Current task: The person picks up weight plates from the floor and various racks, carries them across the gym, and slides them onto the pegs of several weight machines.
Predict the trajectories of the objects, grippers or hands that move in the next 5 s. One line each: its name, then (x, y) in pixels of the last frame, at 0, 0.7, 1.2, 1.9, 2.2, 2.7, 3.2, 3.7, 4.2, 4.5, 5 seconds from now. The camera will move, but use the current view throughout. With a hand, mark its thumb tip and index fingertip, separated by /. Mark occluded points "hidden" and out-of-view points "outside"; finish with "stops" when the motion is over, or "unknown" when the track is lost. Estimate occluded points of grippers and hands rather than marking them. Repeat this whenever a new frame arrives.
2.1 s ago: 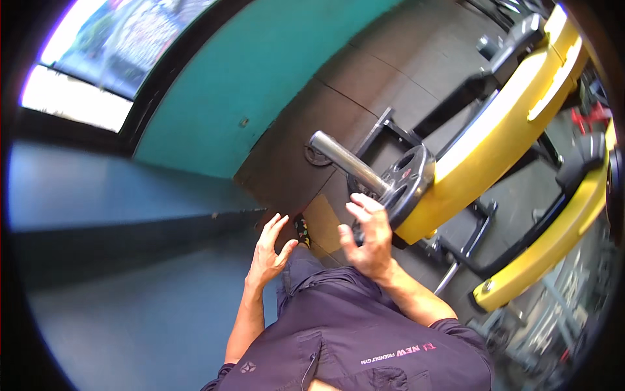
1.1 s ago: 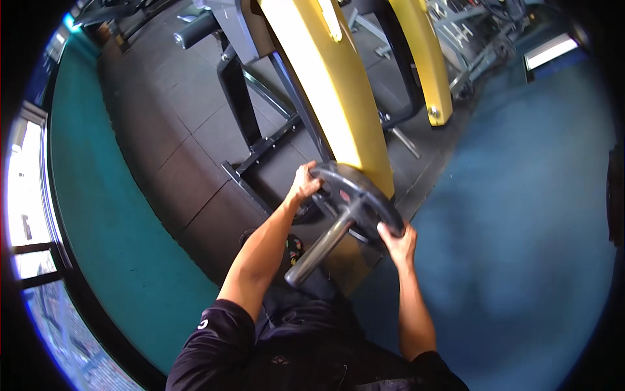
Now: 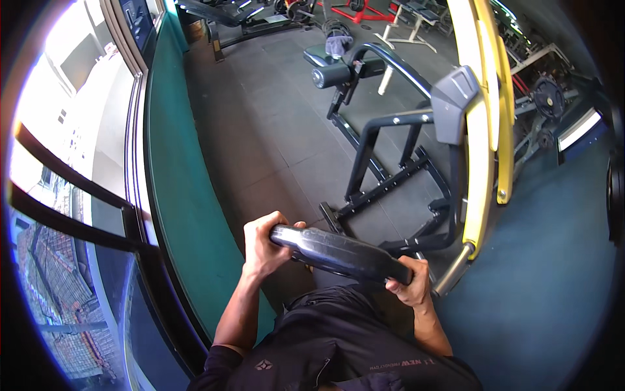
large black weight plate: (340, 254) (239, 64) (256, 22) outside outside outside outside outside outside outside (351, 1)
left hand: (292, 233)/(283, 229) (215, 76)/(215, 71) (240, 23)/(240, 19) outside outside outside outside outside outside outside (345, 1)/(350, 2)
right hand: (382, 287)/(390, 273) (257, 52)/(259, 53) (262, 22)/(272, 21) (302, 2)/(309, 1) outside/(332, 0) outside outside outside outside outside (350, 3)/(353, 3)

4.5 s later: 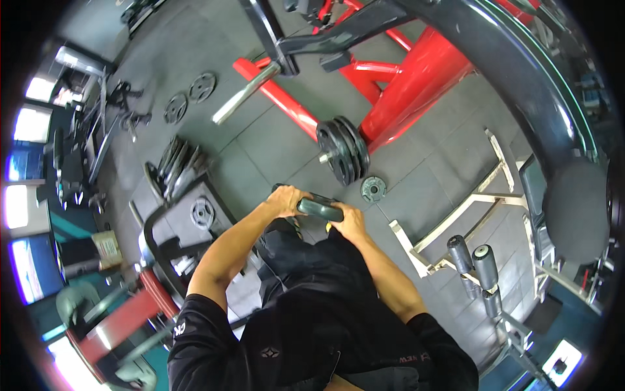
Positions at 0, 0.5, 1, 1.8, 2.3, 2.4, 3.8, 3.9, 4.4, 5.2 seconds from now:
large black weight plate: (314, 206) (313, 169) (318, 161) (321, 160) (334, 169) (334, 169) hidden hidden hidden hidden
small solid dark weight plate: (373, 189) (373, 189) (373, 189) (373, 189) (373, 189) (373, 189) (337, 267) (344, 282) (376, 359) outside
left hand: (305, 216)/(311, 201) (291, 175)/(308, 170) (298, 161)/(313, 158) (307, 127)/(314, 133) (346, 154)/(357, 137) (346, 157)/(356, 143) (365, 290)/(358, 283) (369, 312)/(365, 301) (388, 390)/(394, 383) outside
right hand: (330, 222)/(333, 207) (311, 199)/(321, 183) (313, 186)/(323, 174) (349, 203)/(331, 200) (335, 205)/(342, 210) (343, 201)/(354, 202) (342, 310)/(335, 306) (347, 329)/(337, 323) outside/(361, 389) outside

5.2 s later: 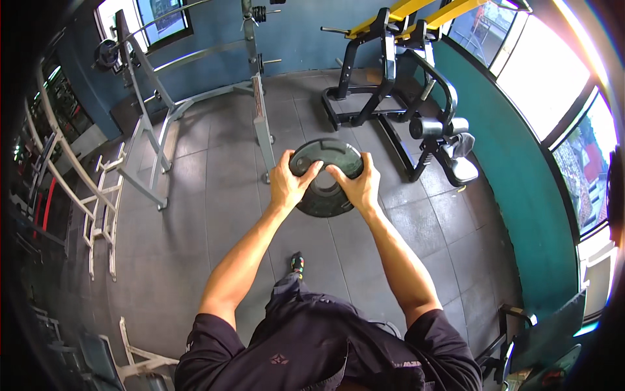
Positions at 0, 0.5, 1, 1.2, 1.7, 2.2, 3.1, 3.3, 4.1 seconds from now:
small solid dark weight plate: (325, 178) (348, 76) (319, 48) (312, 41) (287, 25) (268, 24) (261, 14) stops
left hand: (321, 164)/(301, 158) (348, 57)/(335, 52) (320, 33)/(309, 31) (313, 27)/(303, 23) (290, 16)/(283, 10) (274, 12)/(270, 7) (273, 11)/(268, 5) (282, 12)/(278, 6) (321, 63)/(319, 56)
right hand: (329, 170)/(354, 158) (351, 61)/(365, 61) (322, 35)/(331, 37) (315, 29)/(324, 32) (291, 17)/(295, 20) (272, 15)/(269, 19) (272, 19)/(271, 24) (286, 18)/(288, 20) (326, 60)/(331, 60)

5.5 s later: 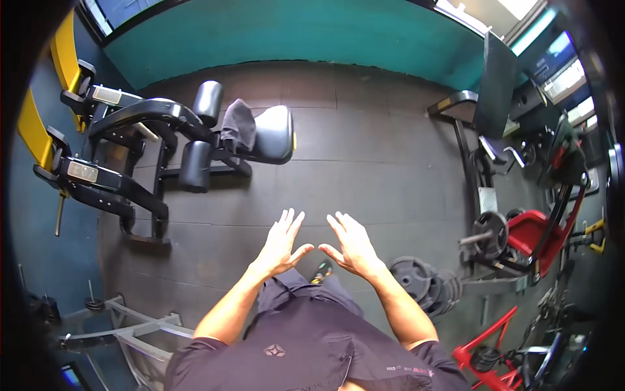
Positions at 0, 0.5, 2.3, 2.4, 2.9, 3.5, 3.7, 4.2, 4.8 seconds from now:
medium black plate with grip holes: hidden hidden hidden hidden (157, 104) (158, 102) (150, 88) (115, 60) (81, 93)
left hand: (312, 244)/(296, 211) (352, 95)/(335, 76) (171, 54)/(163, 60) (169, 57)/(162, 63) (163, 102)/(161, 105) (161, 108)/(160, 109) (152, 88)/(152, 97) (109, 64)/(111, 68) (77, 93)/(78, 95)
right hand: (321, 247)/(333, 216) (357, 93)/(360, 75) (171, 55)/(166, 57) (170, 57)/(165, 59) (168, 94)/(168, 96) (164, 96)/(164, 98) (149, 83)/(153, 85) (112, 53)/(115, 53) (76, 88)/(76, 89)

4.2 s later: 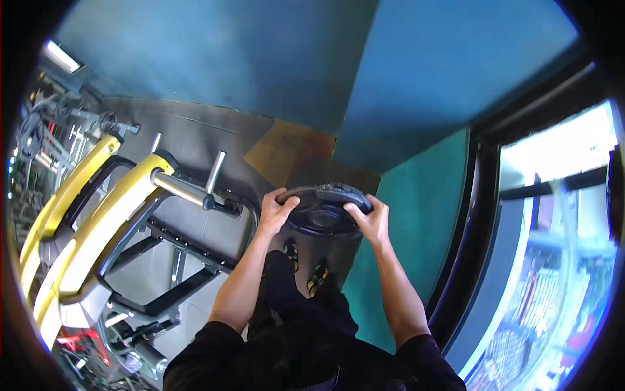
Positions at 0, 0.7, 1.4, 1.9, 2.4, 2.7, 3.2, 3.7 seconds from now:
medium black plate with grip holes: (324, 211) (251, 84) (164, 74) (127, 85) (114, 111) (116, 118) (121, 127) (115, 124)
left hand: (297, 200)/(291, 204) (225, 80)/(221, 90) (148, 76)/(149, 88) (112, 91)/(115, 98) (111, 119)/(116, 117) (114, 128)/(115, 128) (119, 137)/(119, 138) (110, 132)/(113, 130)
right hand: (343, 206)/(356, 207) (253, 62)/(268, 53) (160, 60)/(168, 55) (124, 74)/(126, 74) (109, 102)/(110, 97) (116, 113)/(115, 110) (124, 123)/(122, 122) (122, 112)/(122, 116)

